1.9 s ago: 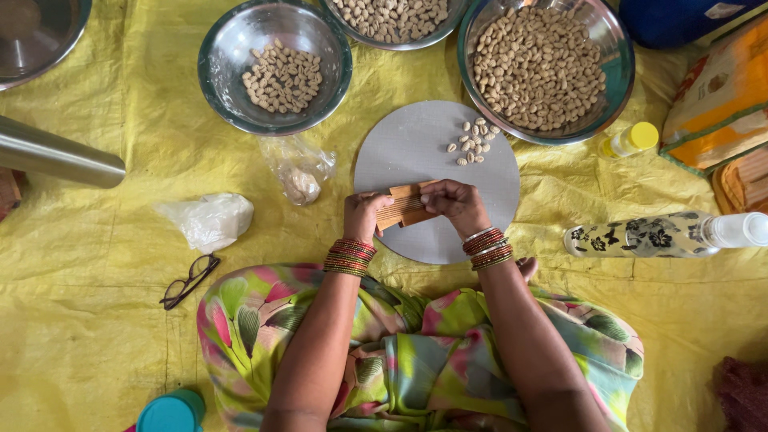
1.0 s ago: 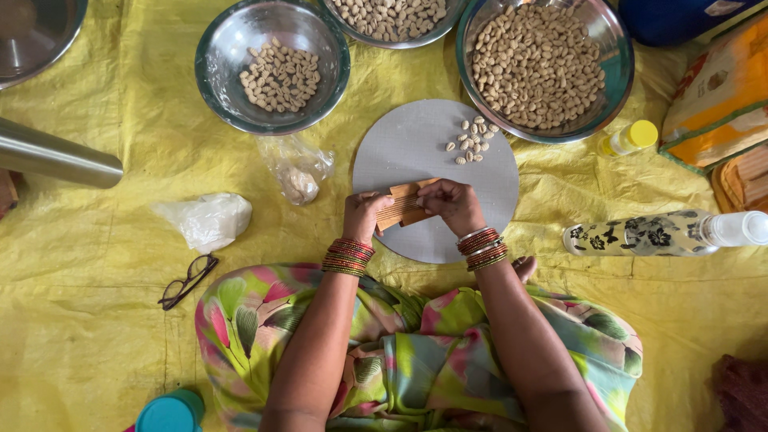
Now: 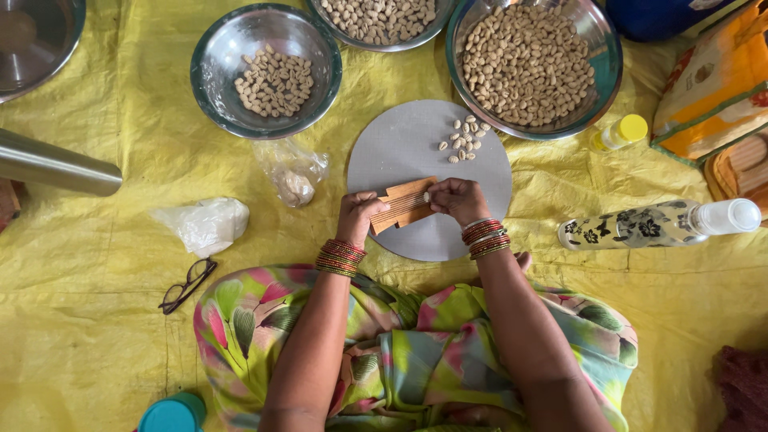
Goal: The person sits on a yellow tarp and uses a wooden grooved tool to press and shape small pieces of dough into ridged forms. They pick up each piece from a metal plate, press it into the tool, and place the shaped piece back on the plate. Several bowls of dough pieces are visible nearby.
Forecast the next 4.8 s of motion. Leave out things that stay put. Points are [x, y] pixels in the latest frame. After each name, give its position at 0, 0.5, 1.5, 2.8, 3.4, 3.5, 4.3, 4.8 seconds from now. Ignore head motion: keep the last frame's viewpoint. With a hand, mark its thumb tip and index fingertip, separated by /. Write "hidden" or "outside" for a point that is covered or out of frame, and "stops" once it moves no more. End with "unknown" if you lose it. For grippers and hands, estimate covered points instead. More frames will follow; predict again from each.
left hand: [383, 203]/[374, 215] [383, 206]/[374, 215] [354, 187]/[351, 200] [398, 206]/[405, 182] [402, 205]/[409, 199] [404, 203]/[408, 197] [390, 205]/[393, 192] [377, 209]/[385, 183]
right hand: [435, 194]/[431, 192] [441, 195]/[439, 193] [441, 195]/[442, 191] [405, 219]/[397, 199] [410, 214]/[402, 206] [411, 213]/[403, 206] [434, 193]/[425, 187] [452, 177]/[446, 171]

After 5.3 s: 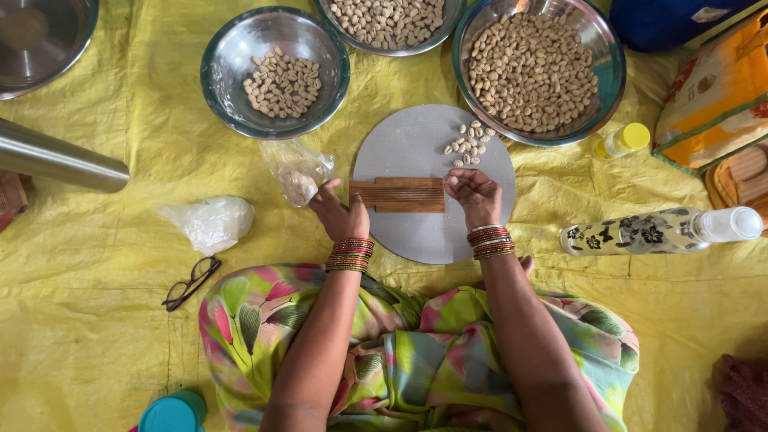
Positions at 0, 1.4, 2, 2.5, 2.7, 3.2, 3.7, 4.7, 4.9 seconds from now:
small dough piece: [452, 180] [439, 190] [420, 203] [423, 201] [425, 200] [431, 198] [438, 197] [449, 185] [453, 157]
left hand: [353, 196]/[335, 183] [382, 190]/[363, 207] [384, 195]/[364, 210] [381, 195]/[363, 211] [381, 194]/[362, 210] [381, 194]/[364, 209] [381, 193]/[362, 207] [363, 193]/[347, 189] [364, 194]/[349, 185]
right hand: [453, 179]/[453, 174] [441, 189]/[437, 184] [425, 204]/[423, 197] [428, 202]/[427, 197] [433, 201]/[430, 197] [439, 198]/[437, 194] [446, 197]/[444, 196] [458, 186]/[456, 178] [466, 182]/[465, 165]

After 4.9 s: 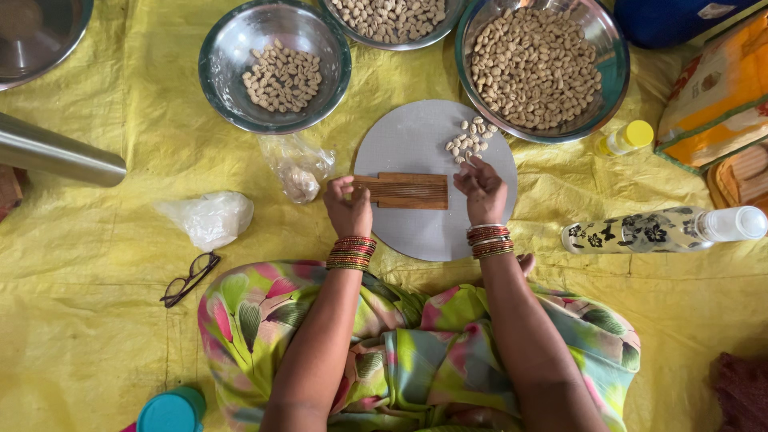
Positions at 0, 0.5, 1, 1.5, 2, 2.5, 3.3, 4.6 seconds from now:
small dough piece: hidden hidden hidden hidden [409, 204] [447, 178] [455, 177] [437, 188]
left hand: [365, 190]/[351, 180] [408, 204]/[408, 167] [412, 197]/[417, 195] [409, 204]/[413, 209] [410, 203]/[409, 210] [395, 195]/[392, 197] [361, 194]/[339, 188] [386, 181]/[377, 203]
right hand: [469, 178]/[468, 161] [409, 216]/[402, 194] [414, 208]/[412, 196] [416, 208]/[410, 199] [420, 201]/[416, 197] [449, 178]/[445, 171] [465, 178]/[453, 178] [440, 186]/[436, 185]

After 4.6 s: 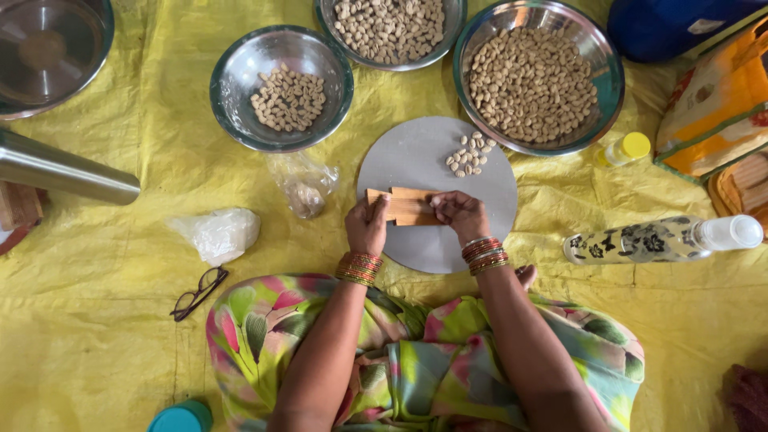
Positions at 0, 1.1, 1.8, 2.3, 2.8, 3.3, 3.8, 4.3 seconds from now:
small dough piece: [437, 202] [424, 208] [430, 207] [432, 208] [425, 207] [439, 205] [441, 207] [467, 170]
left hand: [386, 195]/[378, 217] [383, 199]/[381, 217] [381, 199]/[381, 211] [378, 199]/[379, 204] [376, 195]/[368, 216] [370, 198]/[360, 216] [369, 198]/[360, 214] [371, 206]/[356, 205]
right hand: [439, 200]/[435, 199] [427, 209]/[427, 205] [436, 208]/[435, 204] [446, 212]/[439, 206] [427, 207]/[433, 200] [449, 201]/[448, 191] [443, 206]/[444, 198] [474, 184]/[481, 164]

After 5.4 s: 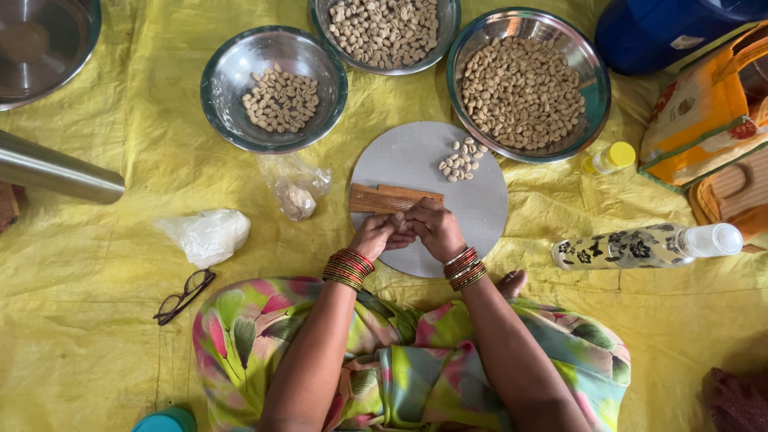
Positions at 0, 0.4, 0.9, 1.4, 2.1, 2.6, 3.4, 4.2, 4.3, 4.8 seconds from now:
small dough piece: hidden hidden hidden hidden hidden [441, 196] [436, 198] [432, 203] [431, 203] [411, 212]
left hand: [398, 214]/[408, 224] [399, 211]/[403, 229] [401, 212]/[405, 226] [397, 215]/[403, 208] [400, 214]/[396, 228] [399, 215]/[394, 218] [360, 202]/[365, 206] [352, 197]/[346, 210] [361, 198]/[350, 211] [380, 203]/[374, 201]
right hand: [410, 224]/[404, 213] [409, 219]/[405, 213] [426, 198]/[427, 197] [438, 194]/[442, 184] [436, 199]/[437, 198] [445, 204]/[440, 192] [439, 199]/[435, 194] [431, 200]/[425, 202] [430, 201]/[425, 200] [413, 215]/[408, 207]

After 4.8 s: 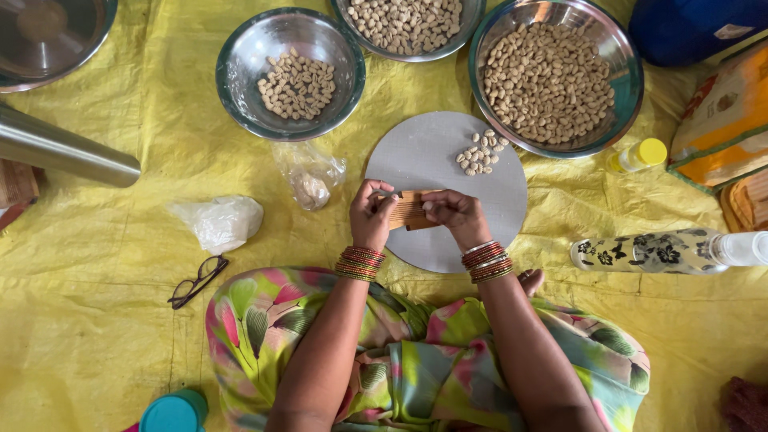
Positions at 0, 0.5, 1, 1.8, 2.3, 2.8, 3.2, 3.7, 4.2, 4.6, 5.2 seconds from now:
small dough piece: [427, 205] [424, 207] [430, 205] [439, 206] [437, 205] [456, 196] [459, 169] stops
left hand: [396, 195]/[389, 193] [394, 197]/[388, 191] [392, 197]/[387, 190] [390, 199]/[388, 193] [374, 190]/[370, 199] [369, 192]/[364, 201] [365, 206]/[368, 189] [409, 208]/[416, 186] [413, 203]/[422, 208] [414, 207]/[419, 211] [413, 209]/[415, 210]
right hand: [430, 208]/[424, 200] [427, 209]/[427, 202] [433, 206]/[433, 203] [444, 206]/[444, 204] [453, 200]/[446, 195] [455, 197]/[456, 188] [468, 185]/[465, 168] [420, 217]/[412, 198] [425, 213]/[420, 198] [426, 212]/[420, 204] [457, 186]/[455, 180]

